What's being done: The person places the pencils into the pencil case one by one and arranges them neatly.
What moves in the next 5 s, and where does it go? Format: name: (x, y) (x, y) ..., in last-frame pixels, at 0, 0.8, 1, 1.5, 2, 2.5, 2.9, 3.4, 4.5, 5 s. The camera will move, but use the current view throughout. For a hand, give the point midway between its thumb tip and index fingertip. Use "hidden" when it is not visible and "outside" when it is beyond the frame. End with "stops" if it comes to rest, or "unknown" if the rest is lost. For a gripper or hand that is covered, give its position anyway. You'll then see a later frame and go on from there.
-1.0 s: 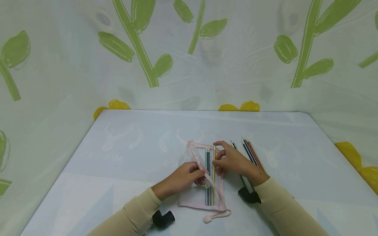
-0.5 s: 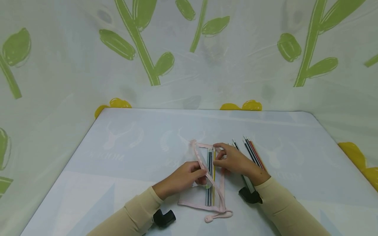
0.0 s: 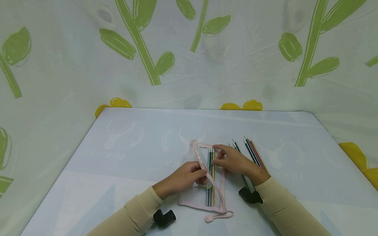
light blue pencil: hidden hidden hidden (243, 173) (244, 173) (243, 172) (242, 172) (240, 172) (238, 168) (236, 169)
right hand: (212, 154) (217, 153) (221, 152) (229, 151) (230, 153) (230, 153) (229, 152) (229, 152) (229, 147) (228, 146)

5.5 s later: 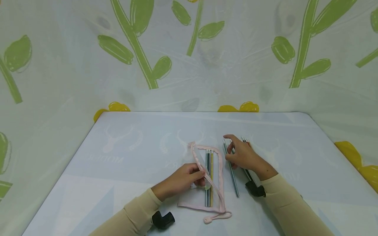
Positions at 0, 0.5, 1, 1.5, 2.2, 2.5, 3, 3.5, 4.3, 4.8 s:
light blue pencil: (231, 168) (229, 167) (226, 165) (224, 164) (221, 165) (220, 167) (219, 170) (217, 173) (215, 176) (215, 178)
right hand: (225, 146) (224, 145) (225, 142) (224, 142) (221, 143) (220, 145) (219, 147) (217, 150) (214, 154) (213, 156)

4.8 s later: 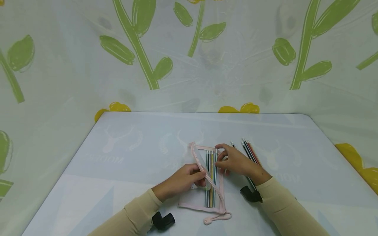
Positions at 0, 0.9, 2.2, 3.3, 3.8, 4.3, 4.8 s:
right hand: (213, 156) (211, 158) (217, 156) (231, 154) stops

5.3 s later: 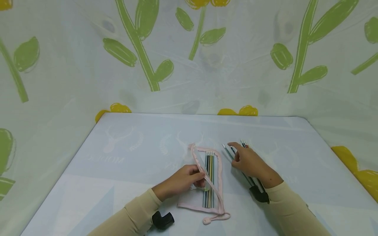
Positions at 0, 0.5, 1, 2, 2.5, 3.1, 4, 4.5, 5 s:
teal green pencil: (238, 168) (238, 166) (235, 166) (230, 166) (227, 166) (223, 167) (219, 173) (217, 177) (216, 179)
right hand: (230, 153) (233, 146) (231, 144) (229, 144) (228, 145) (225, 147) (220, 152) (215, 157) (213, 160)

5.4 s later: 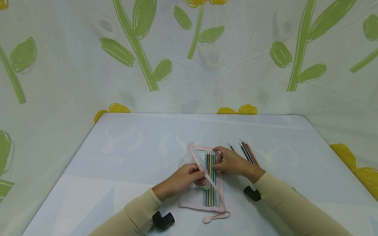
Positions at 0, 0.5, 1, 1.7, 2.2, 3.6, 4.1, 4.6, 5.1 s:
right hand: (212, 159) (210, 160) (210, 160) (220, 156) (225, 155) (233, 156) (234, 154) stops

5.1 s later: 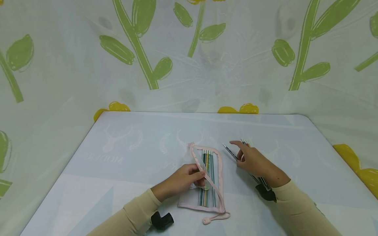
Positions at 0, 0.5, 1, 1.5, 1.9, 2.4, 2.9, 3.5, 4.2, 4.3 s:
black pencil: (242, 165) (242, 165) (239, 165) (236, 163) (234, 161) (232, 161) (230, 163) (224, 163) (223, 167) (222, 167)
right hand: (233, 153) (233, 149) (234, 146) (235, 143) (236, 141) (235, 142) (233, 141) (225, 142) (223, 147) (222, 148)

